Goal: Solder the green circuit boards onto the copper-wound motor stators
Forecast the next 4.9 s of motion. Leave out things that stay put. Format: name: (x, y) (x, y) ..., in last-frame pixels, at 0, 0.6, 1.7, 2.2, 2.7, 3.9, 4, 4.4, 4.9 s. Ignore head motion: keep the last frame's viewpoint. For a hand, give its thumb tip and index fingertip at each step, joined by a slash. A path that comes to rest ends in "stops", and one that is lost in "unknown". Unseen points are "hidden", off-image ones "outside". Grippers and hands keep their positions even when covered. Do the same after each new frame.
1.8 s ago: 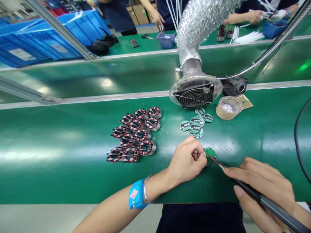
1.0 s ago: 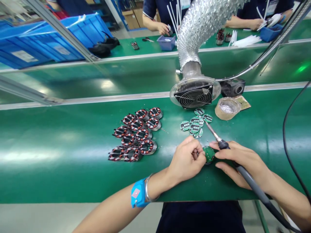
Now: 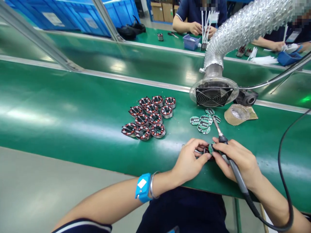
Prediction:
soldering iron: (233, 165) (234, 169) (235, 163) (228, 165) (224, 166) (230, 169) stops
stator with green circuit board attached: (209, 150) (211, 151) (216, 153) (214, 155) (215, 155) stops
left hand: (208, 155)/(209, 146) (206, 154)/(210, 149) (215, 162)/(218, 152) (211, 161)/(218, 149) (215, 161)/(217, 150) (208, 154)/(209, 151) (209, 153)/(209, 151) (204, 153)/(209, 152) (204, 165)/(211, 152)
right hand: (218, 152)/(213, 148) (217, 156)/(214, 149) (210, 173)/(220, 147) (210, 162)/(218, 148) (211, 161)/(217, 144) (210, 162)/(218, 148) stops

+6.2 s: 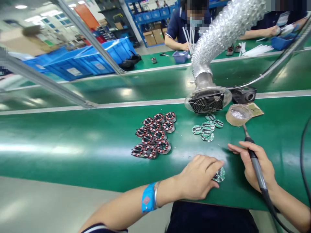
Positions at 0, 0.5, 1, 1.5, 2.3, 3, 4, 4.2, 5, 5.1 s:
soldering iron: (256, 165) (237, 160) (235, 157) (229, 156) (233, 156) (238, 154) (240, 156) (244, 157) (238, 159) (237, 158)
copper-wound stator: (164, 147) (177, 149) (214, 151) (211, 153) (215, 151) (217, 146) (221, 149) (221, 149) (216, 151) (216, 151)
round green circuit board: (208, 137) (208, 137) (208, 137) (208, 137) (208, 137) (208, 137) (213, 144) (219, 147) (216, 149) (217, 149)
left hand: (221, 188)/(223, 161) (176, 154)/(178, 151) (210, 153)/(219, 139) (207, 145)/(205, 150) (205, 150)/(208, 146) (216, 154)/(210, 155) (208, 147)/(211, 148) (209, 144)/(214, 143) (203, 160)/(212, 155) (206, 157)/(212, 155)
right hand: (239, 153)/(238, 145) (221, 153)/(219, 149) (217, 160)/(221, 145) (212, 162)/(218, 144) (219, 159)/(220, 146) (217, 154)/(226, 142) (219, 154)/(226, 141) (222, 154)/(230, 142) (224, 157)/(223, 145) (223, 156)/(222, 145)

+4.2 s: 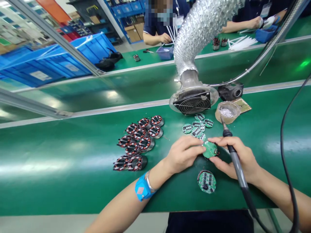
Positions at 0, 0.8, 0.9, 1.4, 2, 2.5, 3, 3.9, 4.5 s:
soldering iron: (235, 159) (229, 162) (228, 160) (229, 163) (217, 161) (255, 183) (243, 196) (228, 163) (233, 165)
copper-wound stator: (212, 152) (207, 154) (207, 155) (208, 156) (204, 157) stops
round green circuit board: (210, 150) (207, 152) (208, 152) (208, 154) (204, 155) stops
left hand: (198, 149)/(204, 147) (193, 166)/(202, 159) (197, 163)/(203, 160) (209, 159)/(204, 160) (203, 157)/(201, 159) (200, 157)/(202, 160) (200, 157)/(200, 160) (197, 158)/(200, 157) (202, 159)/(201, 160)
right hand: (213, 158)/(220, 145) (216, 159)/(213, 148) (215, 159)/(212, 148) (213, 160)/(210, 151) (209, 155)/(202, 154) (239, 173)/(224, 160) (232, 184)/(219, 177) (213, 156)/(206, 152) (213, 158)/(209, 152)

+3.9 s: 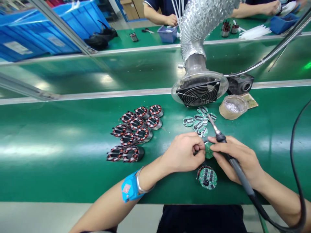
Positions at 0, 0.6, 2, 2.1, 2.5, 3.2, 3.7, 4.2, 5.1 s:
soldering iron: (233, 162) (240, 164) (266, 195) (266, 196) (271, 200) (233, 161) (235, 153) (222, 157) (255, 183)
left hand: (198, 153)/(202, 153) (204, 155)/(203, 156) (204, 155)/(205, 159) (204, 156)/(205, 159) (204, 154)/(205, 159) (202, 160)/(206, 166) (210, 152)/(206, 155) (206, 149)/(201, 152) (202, 151)/(203, 153)
right hand: (217, 152)/(210, 149) (216, 155)/(215, 149) (247, 186)/(233, 178) (247, 187)/(232, 179) (251, 186)/(236, 181) (216, 154)/(211, 149) (215, 150)/(213, 143) (212, 150)/(202, 145) (239, 170)/(227, 168)

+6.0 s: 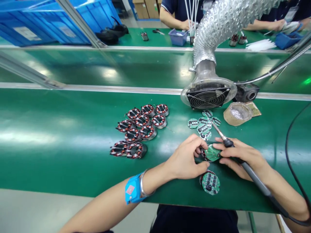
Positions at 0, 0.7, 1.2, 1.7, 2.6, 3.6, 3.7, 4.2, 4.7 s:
soldering iron: (243, 164) (235, 167) (237, 157) (238, 158) (229, 166) (223, 172) (222, 173) (227, 172) (227, 169)
copper-wound stator: (210, 154) (206, 157) (208, 157) (209, 158) (222, 162) (222, 163) (220, 163) (209, 162) (211, 159)
round green circuit board: (212, 153) (207, 156) (210, 157) (209, 157) (225, 161) (225, 162) (222, 162) (211, 162) (212, 158)
left hand: (206, 162)/(208, 151) (207, 161)/(206, 149) (207, 161)/(207, 151) (212, 170)/(215, 148) (217, 170)/(215, 152) (213, 166)/(213, 151) (213, 167)/(213, 152) (213, 171)/(212, 145) (199, 153)/(205, 152)
right hand: (225, 157)/(222, 156) (218, 162)/(213, 157) (217, 161)/(219, 153) (217, 164)/(216, 148) (210, 170)/(214, 151) (213, 167)/(212, 152) (213, 168)/(213, 152) (211, 167)/(214, 152) (210, 165)/(214, 153)

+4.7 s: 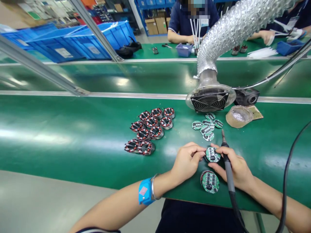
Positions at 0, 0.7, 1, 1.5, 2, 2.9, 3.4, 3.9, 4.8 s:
soldering iron: (228, 167) (244, 161) (248, 158) (236, 163) (232, 169) (258, 157) hidden hidden (232, 167)
stator with green circuit board attached: (210, 181) (210, 181) (210, 181) (210, 181) (210, 181) (201, 175) (176, 83) (166, 83) (166, 83)
copper-wound stator: (212, 155) (232, 159) (269, 152) (263, 163) (267, 172) (201, 156) (182, 82) (174, 84) (174, 84)
round green circuit board: (213, 154) (234, 159) (273, 143) (262, 153) (236, 153) (203, 154) (182, 80) (174, 81) (174, 81)
copper-wound stator: (167, 122) (167, 122) (167, 122) (167, 122) (167, 122) (167, 122) (167, 122) (174, 117) (216, 158)
left hand: (202, 152)/(207, 151) (214, 168)/(223, 146) (207, 138)/(217, 140) (208, 150)/(212, 142) (224, 160)/(226, 148) (200, 190)/(203, 167) (185, 89)/(181, 81) (178, 125)/(176, 111) (216, 163)/(212, 152)
right hand: (212, 163)/(216, 151) (229, 157)/(230, 146) (234, 151)/(236, 143) (219, 161)/(224, 145) (223, 157)/(218, 149) (239, 148)/(242, 140) unknown

